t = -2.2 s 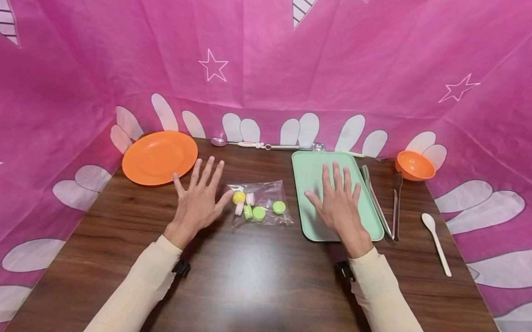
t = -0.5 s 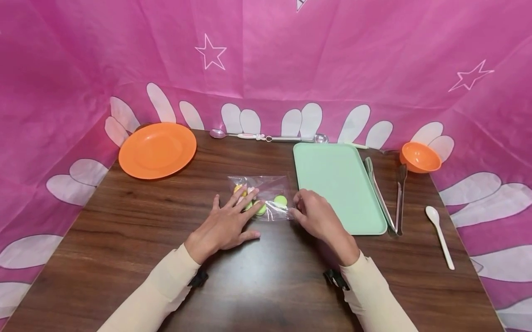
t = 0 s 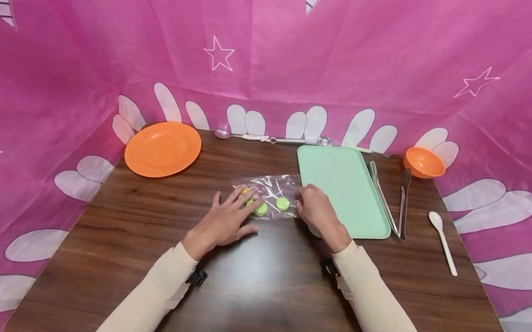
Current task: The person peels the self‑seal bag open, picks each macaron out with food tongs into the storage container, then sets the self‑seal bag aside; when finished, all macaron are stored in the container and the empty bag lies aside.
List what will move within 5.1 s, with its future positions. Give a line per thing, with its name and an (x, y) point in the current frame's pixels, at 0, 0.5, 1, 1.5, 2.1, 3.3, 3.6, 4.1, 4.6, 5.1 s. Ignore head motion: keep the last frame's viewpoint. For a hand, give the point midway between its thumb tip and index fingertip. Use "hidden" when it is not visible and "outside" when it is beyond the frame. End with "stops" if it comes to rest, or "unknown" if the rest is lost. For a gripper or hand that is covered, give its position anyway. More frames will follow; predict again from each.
metal food tongs: (395, 201) (395, 201) (395, 201) (393, 198) (396, 202) (315, 208) (314, 207) (346, 184) (352, 181) (311, 204)
green macaron: (283, 204) (283, 204) (283, 204) (283, 204) (283, 204) (283, 204) (279, 203) (317, 167) (325, 164) (326, 163)
left hand: (266, 213) (252, 192) (252, 189) (246, 187) (249, 190) stops
right hand: (304, 202) (329, 195) (398, 193) (411, 198) (410, 209) (333, 216) (333, 213) (360, 194) (367, 192) (328, 211)

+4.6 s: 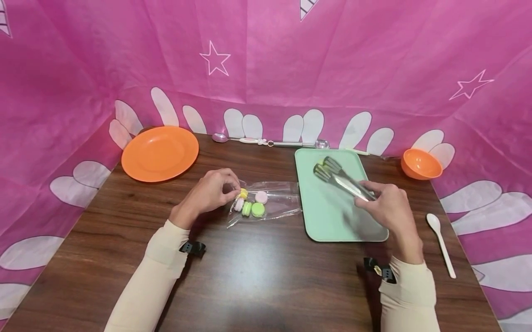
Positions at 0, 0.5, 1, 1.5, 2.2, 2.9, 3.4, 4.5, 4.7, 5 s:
metal food tongs: (348, 184) (308, 207) (294, 202) (293, 204) (361, 180) (319, 202) (291, 211) (351, 184) (368, 182) (342, 196)
pink macaron: (261, 196) (261, 196) (261, 196) (262, 200) (340, 161) stops
green macaron: (258, 210) (258, 210) (258, 210) (258, 210) (258, 210) (258, 210) (258, 210) (330, 169) (351, 165) (360, 165)
right hand: (364, 194) (326, 213) (312, 209) (311, 210) (374, 187) (334, 210) (309, 217) (367, 194) (382, 191) (361, 204)

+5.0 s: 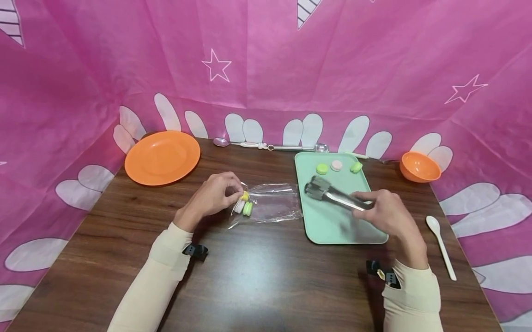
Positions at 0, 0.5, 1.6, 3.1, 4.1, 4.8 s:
metal food tongs: (341, 198) (296, 210) (288, 212) (306, 210) (284, 210) (286, 210)
green macaron: (248, 208) (248, 208) (256, 203) (319, 190) stops
right hand: (360, 205) (315, 217) (305, 216) (324, 216) (298, 214) (302, 216)

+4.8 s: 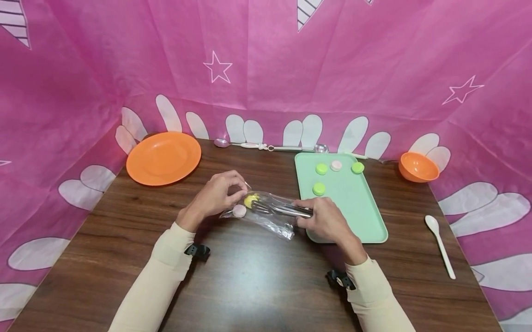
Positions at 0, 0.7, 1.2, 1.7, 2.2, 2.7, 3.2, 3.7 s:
clear self-seal plastic bag: (263, 211) (264, 202) (264, 203) (265, 205) (265, 205) (264, 209) (264, 197) (265, 200)
metal food tongs: (287, 209) (341, 189) (357, 188) (323, 207) (283, 212) (277, 215) (321, 195) (360, 194)
yellow macaron: (251, 201) (311, 172) (335, 175) stops
pink macaron: (239, 211) (239, 211) (239, 211) (239, 211) (239, 211) (244, 214) (290, 183) hidden
right hand: (302, 215) (358, 199) (375, 198) (339, 214) (303, 220) (290, 221) (337, 204) (381, 204)

